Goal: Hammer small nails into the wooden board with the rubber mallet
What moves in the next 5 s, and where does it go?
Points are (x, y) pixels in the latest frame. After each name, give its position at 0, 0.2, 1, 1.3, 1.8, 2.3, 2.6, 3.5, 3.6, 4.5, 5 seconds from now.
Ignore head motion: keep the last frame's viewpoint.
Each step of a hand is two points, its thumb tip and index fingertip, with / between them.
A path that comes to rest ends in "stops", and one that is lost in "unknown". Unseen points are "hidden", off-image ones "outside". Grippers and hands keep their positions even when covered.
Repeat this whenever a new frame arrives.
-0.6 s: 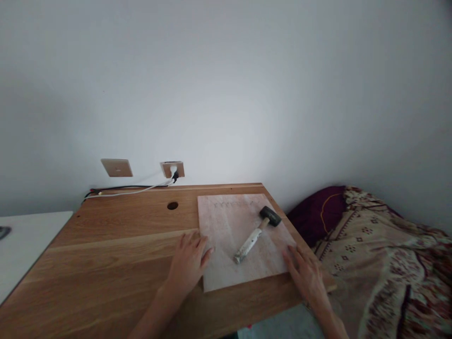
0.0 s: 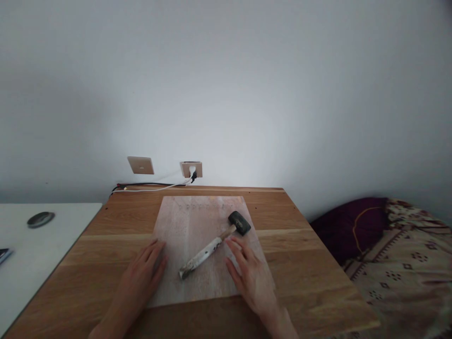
rubber mallet with black head and white-wrapped handle: (218, 241) (219, 241) (228, 246) stops
square pale wooden board: (206, 243) (202, 243) (202, 243) (202, 243) (202, 243) (202, 243) (202, 243) (202, 243) (202, 243) (188, 240) (148, 242)
bunch of small metal nails: hidden hidden hidden hidden hidden hidden hidden (201, 221) (203, 225) (214, 247) (214, 247)
left hand: (161, 258)/(165, 246) (165, 262)/(169, 248) (182, 206)/(186, 210) (182, 196)/(183, 198) (189, 208)/(188, 210) unknown
right hand: (229, 258)/(225, 243) (211, 254)/(210, 243) (229, 205)/(230, 206) (223, 205)/(224, 204) (212, 209)/(213, 205) (206, 206)/(204, 207) (200, 207)/(198, 209) (203, 212)/(194, 210) (213, 218)/(206, 215) (240, 277)/(239, 265) (205, 284)/(202, 265)

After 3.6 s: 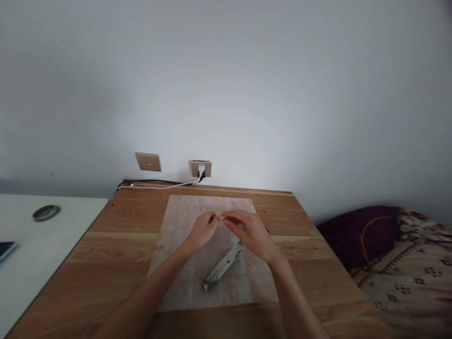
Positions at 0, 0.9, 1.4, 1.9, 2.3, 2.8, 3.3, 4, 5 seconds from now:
rubber mallet with black head and white-wrapped handle: (235, 251) (235, 251) (235, 251) (235, 251) (235, 251) (261, 265) (270, 268) (281, 272) (271, 244)
square pale wooden board: (210, 245) (195, 242) (154, 242) (181, 246) (220, 256) (227, 258) stops
bunch of small metal nails: (210, 226) (220, 251) stops
left hand: (221, 216)/(217, 225) (160, 266)/(164, 260) (98, 271)/(102, 262) (116, 282)/(123, 277) (149, 287)/(162, 274) (207, 253)/(214, 250) (224, 245)/(227, 251) (253, 213)/(253, 213) (254, 214)/(251, 210)
right hand: (224, 222)/(216, 219) (249, 285)/(247, 271) (212, 289)/(209, 270) (238, 283)/(236, 273) (279, 292)/(278, 278) (252, 269)/(255, 262) unknown

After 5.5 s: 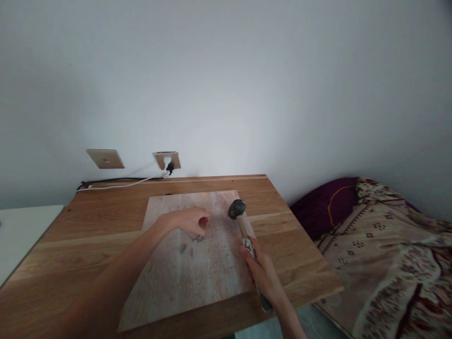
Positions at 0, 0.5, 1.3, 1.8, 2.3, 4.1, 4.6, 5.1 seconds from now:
rubber mallet with black head and white-wrapped handle: (246, 243) (247, 245) (247, 244) hidden hidden hidden (240, 259) (241, 261)
left hand: (201, 233)/(204, 230) (200, 226)/(203, 229) (221, 203)/(219, 203) (219, 202)/(218, 198) (199, 237)/(204, 237) (195, 232)/(198, 229) (191, 217)/(195, 219) (197, 208)/(202, 209)

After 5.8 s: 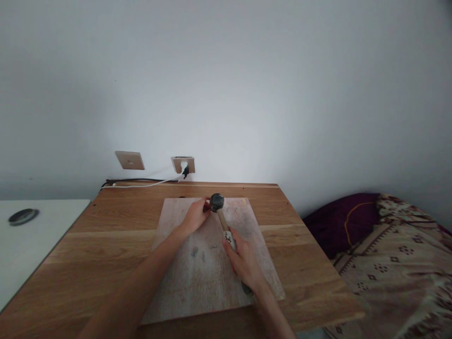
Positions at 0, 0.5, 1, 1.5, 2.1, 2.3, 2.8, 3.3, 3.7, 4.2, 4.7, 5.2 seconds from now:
rubber mallet with black head and white-wrapped handle: hidden hidden (241, 258) (234, 250) (222, 236) (228, 242) (237, 256) (230, 246) (214, 233) (229, 245) (226, 246) (218, 242)
left hand: (207, 212)/(212, 203) (211, 251)/(217, 249) (202, 210)/(207, 209) (207, 209)/(205, 207) (194, 235)/(199, 232) (200, 257)/(205, 257) (195, 214)/(201, 214) (196, 211)/(200, 210) (187, 223)/(196, 220) unknown

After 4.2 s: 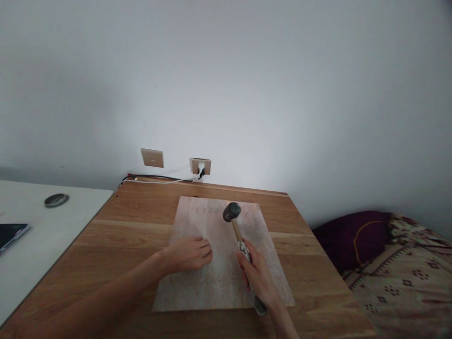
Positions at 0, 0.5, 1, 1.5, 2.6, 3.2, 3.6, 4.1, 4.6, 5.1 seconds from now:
rubber mallet with black head and white-wrapped handle: (242, 246) (239, 246) (232, 241) (228, 236) (233, 253) (234, 258) (224, 242) (211, 233) (244, 260) (234, 255)
right hand: (235, 248)/(233, 243) (233, 248)/(231, 243) (227, 244)/(225, 238) (222, 239)/(221, 231) (226, 256)/(226, 247) (228, 262)/(225, 251) (217, 247)/(215, 238) (205, 236)/(203, 229) (238, 253)/(233, 249) (232, 252)/(232, 266)

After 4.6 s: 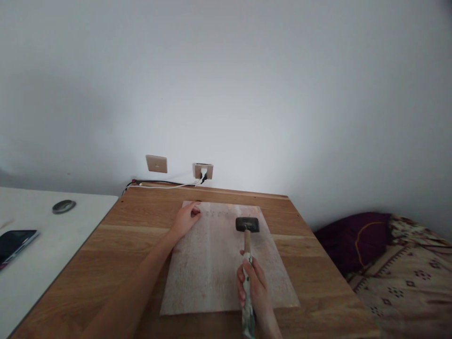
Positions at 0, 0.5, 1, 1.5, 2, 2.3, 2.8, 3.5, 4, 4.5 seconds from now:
rubber mallet with black head and white-wrapped handle: (248, 262) (238, 258) (228, 240) stops
square pale wooden board: (224, 250) (224, 250) (230, 255) (285, 247) (257, 239) (220, 237) (212, 237) stops
left hand: (199, 215)/(202, 205) (196, 228)/(199, 219) (188, 259)/(190, 252) (252, 274)/(255, 262) (223, 267)/(224, 254) (173, 269)/(176, 258) (183, 240)/(187, 231) (191, 207)/(197, 203) (193, 204)/(199, 205) (198, 206)/(200, 209)
right hand: (242, 255)/(237, 252) (236, 255)/(236, 269) (278, 283)/(274, 276) (336, 287)/(338, 277) (315, 285)/(309, 275) (275, 283)/(274, 275) (243, 229)/(247, 219) (238, 205)/(239, 202) (227, 208)/(227, 203) (219, 209)/(219, 204)

